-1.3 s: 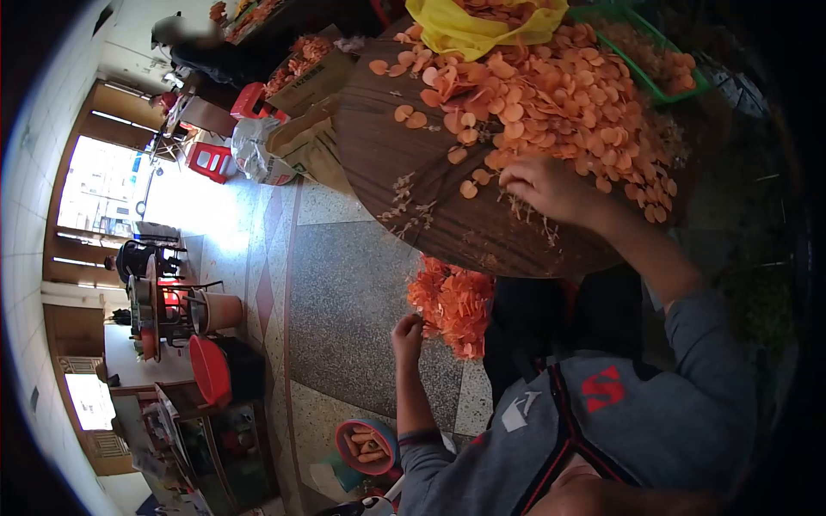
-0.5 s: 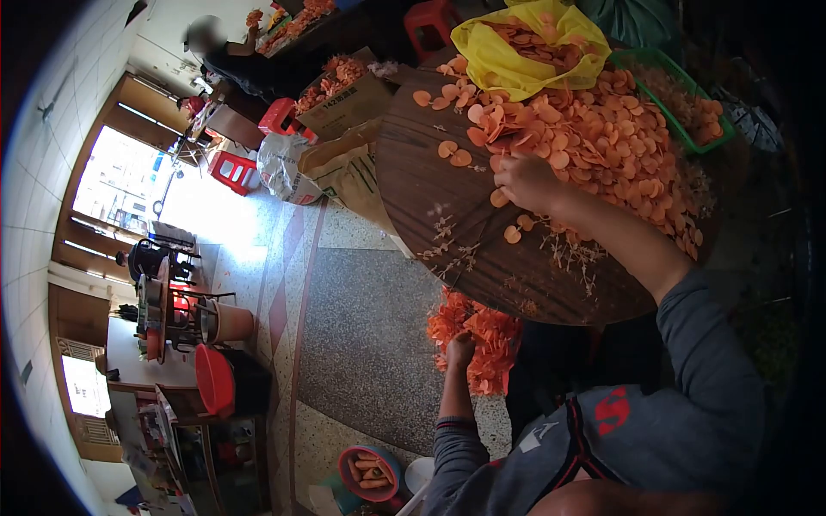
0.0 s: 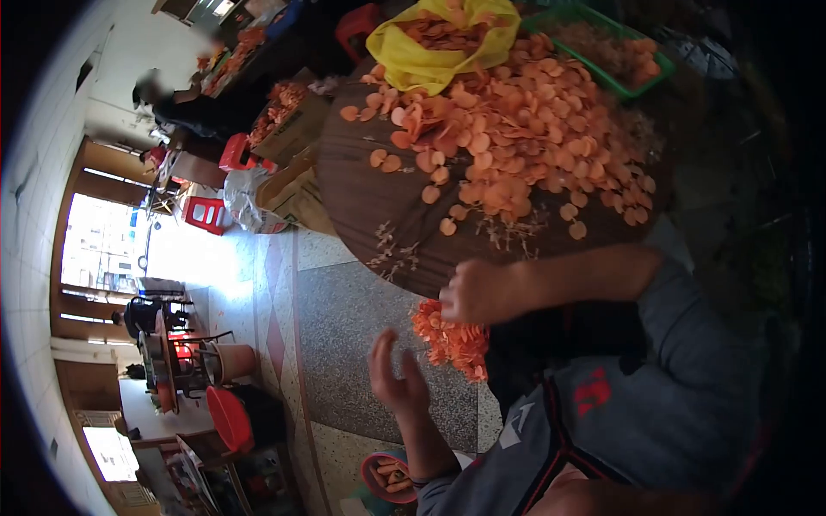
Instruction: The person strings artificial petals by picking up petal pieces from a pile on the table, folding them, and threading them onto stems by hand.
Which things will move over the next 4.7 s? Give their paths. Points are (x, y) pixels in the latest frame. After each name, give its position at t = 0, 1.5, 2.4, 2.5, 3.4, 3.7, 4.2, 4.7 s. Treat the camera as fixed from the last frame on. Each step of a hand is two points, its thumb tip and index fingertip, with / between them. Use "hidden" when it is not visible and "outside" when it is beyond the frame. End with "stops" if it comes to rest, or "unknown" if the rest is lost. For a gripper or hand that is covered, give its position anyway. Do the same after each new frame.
thin stem with orange petals: (432, 316) (552, 292) (539, 287) (539, 288) (529, 290) (518, 288) (512, 291) (496, 284)
left hand: (401, 347)/(382, 330) (551, 298)/(544, 266) (537, 299)/(539, 283) (536, 299)/(538, 283) (540, 296)/(529, 274) (526, 312)/(498, 279) (510, 305)/(509, 296) (495, 290)/(494, 283)
right hand: (468, 312)/(465, 306) (566, 283)/(563, 289) (551, 274)/(543, 275) (552, 277)/(543, 278) (551, 294)/(547, 285) (545, 291)/(540, 284) (502, 201)/(494, 190) (509, 199)/(493, 183)

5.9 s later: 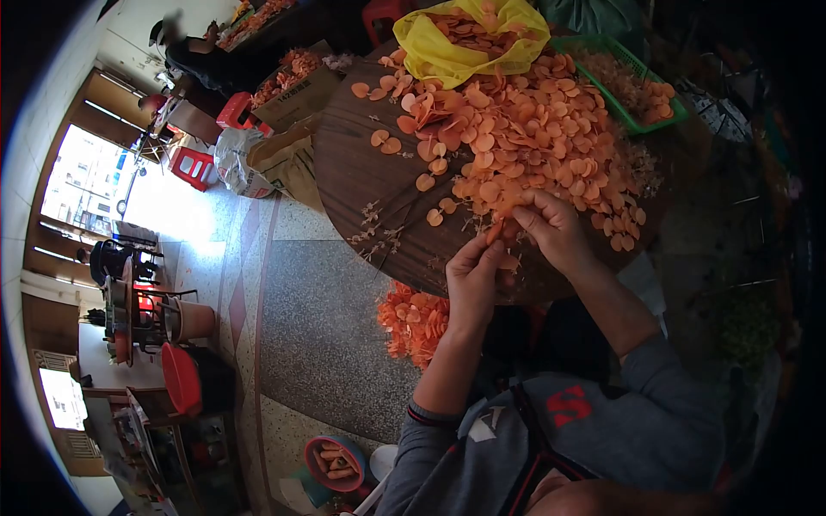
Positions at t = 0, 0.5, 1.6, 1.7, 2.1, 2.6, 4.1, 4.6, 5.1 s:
thin stem with orange petals: (506, 253) (507, 254) (511, 256) (507, 254) (477, 259) (461, 254) (491, 241) (491, 242) (497, 246)
orange petal piece: (503, 222) (503, 225) (518, 237) (514, 236) (482, 256) (466, 253) (498, 239) (498, 240) (504, 244)
orange petal piece: hidden hidden hidden hidden hidden (444, 124) (483, 211) (483, 210) (491, 219)
left hand: (500, 244)/(503, 229) (499, 246)/(505, 232) (507, 252)/(488, 226) (504, 254)/(482, 225) (471, 257)/(452, 230) (446, 252)/(449, 238) (478, 234)/(480, 218) (476, 239)/(478, 222) (480, 241)/(483, 225)
right hand: (517, 211)/(508, 211) (521, 211)/(511, 213) (536, 237)/(528, 225) (528, 233)/(515, 222) (493, 271)/(480, 258) (452, 121)/(446, 116) (496, 199)/(490, 199) (497, 203)/(491, 202) (505, 208)/(502, 204)

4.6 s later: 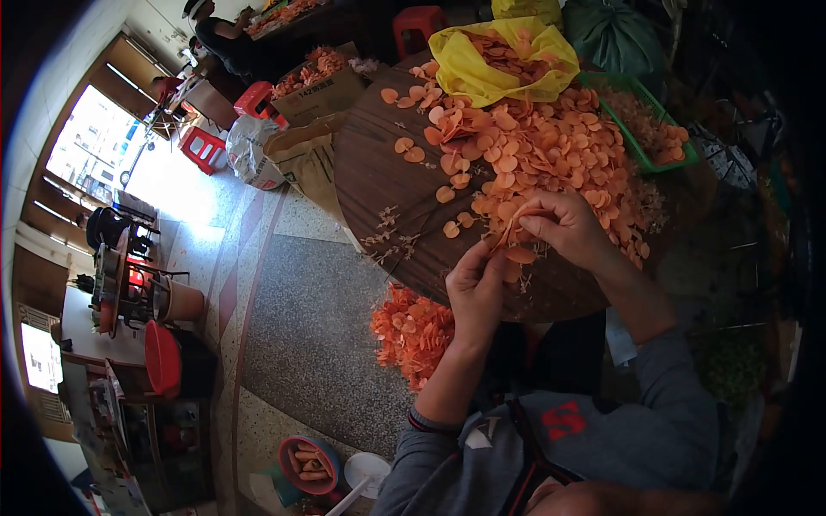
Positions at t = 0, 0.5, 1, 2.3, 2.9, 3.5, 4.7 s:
thin stem with orange petals: (514, 257) (520, 261) (523, 263) (499, 226) (523, 242) (518, 246) (569, 232)
orange petal piece: (510, 226) (517, 235) (517, 245) (484, 223) hidden hidden hidden
orange petal piece: hidden hidden hidden (516, 162) (539, 203) (511, 227) (601, 184)
left hand: (499, 252)/(502, 237) (505, 255)/(509, 240) (512, 254)/(514, 246) (493, 226)/(466, 193) (514, 236)/(516, 218) (506, 243)/(508, 227) (534, 302)/(512, 263)
right hand: (524, 220)/(518, 219) (531, 226)/(529, 222) (532, 239)/(534, 234) (514, 164)/(517, 160) (537, 211)/(531, 207) (532, 233)/(528, 220) (597, 148)/(595, 170)

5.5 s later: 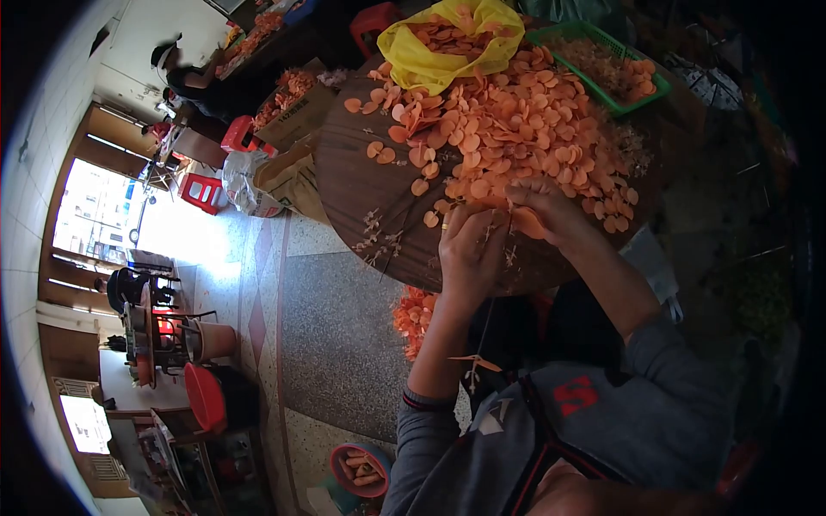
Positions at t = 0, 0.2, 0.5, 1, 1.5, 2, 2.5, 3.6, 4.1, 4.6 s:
thin stem with orange petals: (492, 297) (487, 306) (490, 309) (509, 282) (518, 283) (534, 296) (546, 301) (529, 311) (529, 314) (535, 322)
orange petal piece: hidden hidden hidden (522, 290) (518, 322) (534, 343) (542, 356) (527, 364) (528, 368) (536, 374)
orange petal piece: hidden hidden hidden (521, 213) (521, 212) (520, 226) (530, 232) (520, 241) stops
orange petal piece: (527, 219) (519, 226) (516, 231) (535, 203) (546, 200) (551, 216) (565, 222) (554, 240) (552, 243) (551, 254)
left hand: (501, 225)/(496, 212) (502, 232)/(493, 226) (503, 237)/(497, 233) (499, 284)/(499, 280) (510, 322)/(508, 316) (524, 344)/(523, 335) (514, 334)/(516, 309) (515, 259)/(503, 256) (517, 261)/(506, 253) (525, 255)/(525, 246)
right hand: (510, 186)/(506, 199) (504, 195)/(508, 213) (499, 203)/(506, 221) (522, 177)/(530, 196) (532, 178)/(529, 185) (528, 190)/(536, 204) (538, 194)/(549, 215) (533, 209)/(536, 226) (531, 212)/(535, 230) (527, 224)/(531, 237)

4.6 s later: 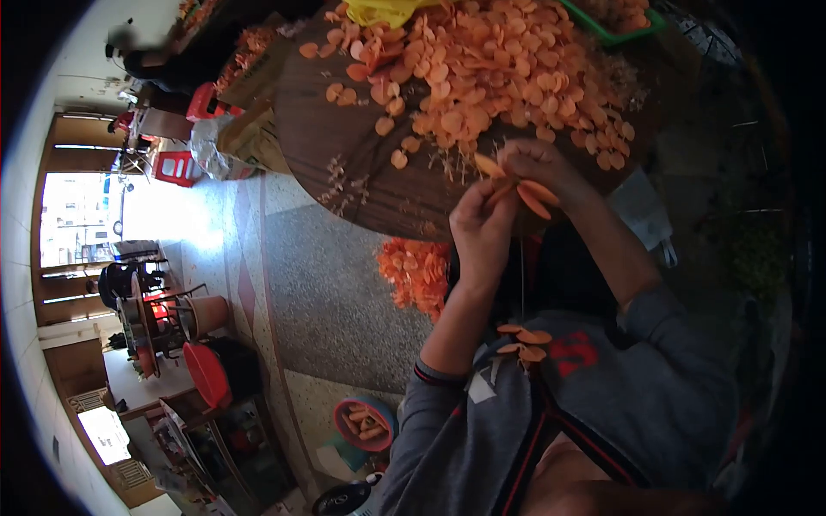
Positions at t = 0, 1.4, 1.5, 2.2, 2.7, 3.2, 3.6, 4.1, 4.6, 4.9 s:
thin stem with orange petals: (523, 273) (530, 285) (530, 287) (526, 293) (534, 286) (526, 293) (407, 333) (403, 277) (398, 273) hidden
orange petal piece: (498, 181) (543, 336) (546, 338) (538, 336) (543, 319) (534, 318) hidden hidden hidden hidden
orange petal piece: (538, 193) (534, 205) (536, 208) (528, 232) (546, 267) (538, 289) (404, 316) hidden hidden hidden
left hand: (507, 195)/(507, 184) (506, 224)/(499, 198) (507, 215)/(506, 202) (507, 223)/(512, 213) (518, 263)/(525, 254) (514, 285)/(519, 278) (388, 318)/(386, 307) (405, 285)/(393, 279) (364, 284)/(356, 278) (340, 267)/(338, 253)
right hand: (507, 159)/(514, 174) (506, 175)/(517, 196) (507, 178)/(518, 198) (504, 185)/(513, 203) (516, 158)/(526, 184) (504, 163)/(513, 186) (444, 173)/(442, 182) (390, 135)/(387, 135) (379, 132)/(379, 127) (375, 119)/(372, 111)

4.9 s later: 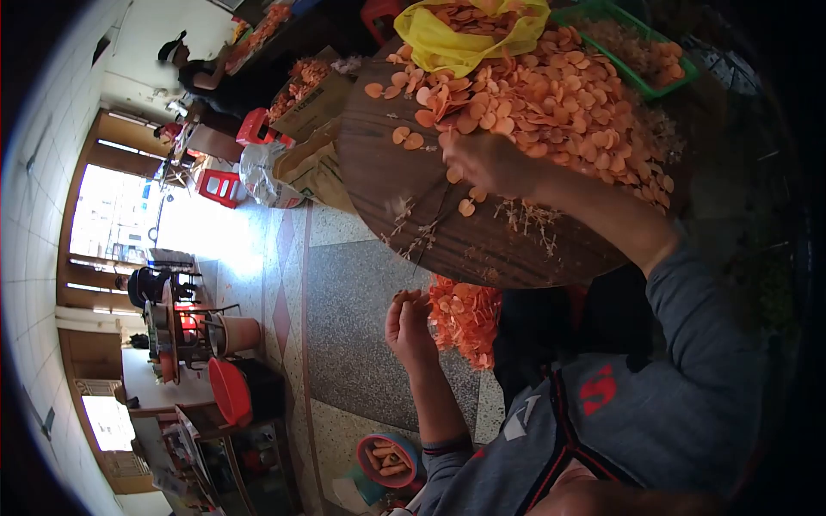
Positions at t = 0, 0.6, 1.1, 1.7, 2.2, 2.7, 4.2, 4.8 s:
thin branched stem: (439, 217) (473, 267) (481, 276) (499, 263) (506, 260) (504, 258) (525, 268) (529, 252)
small orange petal piece: (471, 203) (471, 203) (467, 206) (504, 258) (508, 248) (508, 246) (533, 274) (532, 256)
orange petal piece: hidden hidden hidden hidden hidden hidden (533, 167) (530, 235)
left hand: (407, 305)/(406, 292) (466, 274)/(467, 262) (474, 291)/(476, 278) (499, 275)/(493, 259) (499, 267)/(504, 256) (501, 271)/(507, 262) (521, 276)/(525, 262) (528, 255)/(523, 243)
right hand: (456, 169)/(454, 161) (500, 277)/(491, 274) (479, 203)/(477, 197) (509, 253)/(506, 256) (517, 238)/(508, 237) (519, 233)/(514, 240) (542, 177)/(537, 163) (545, 225)/(546, 223)

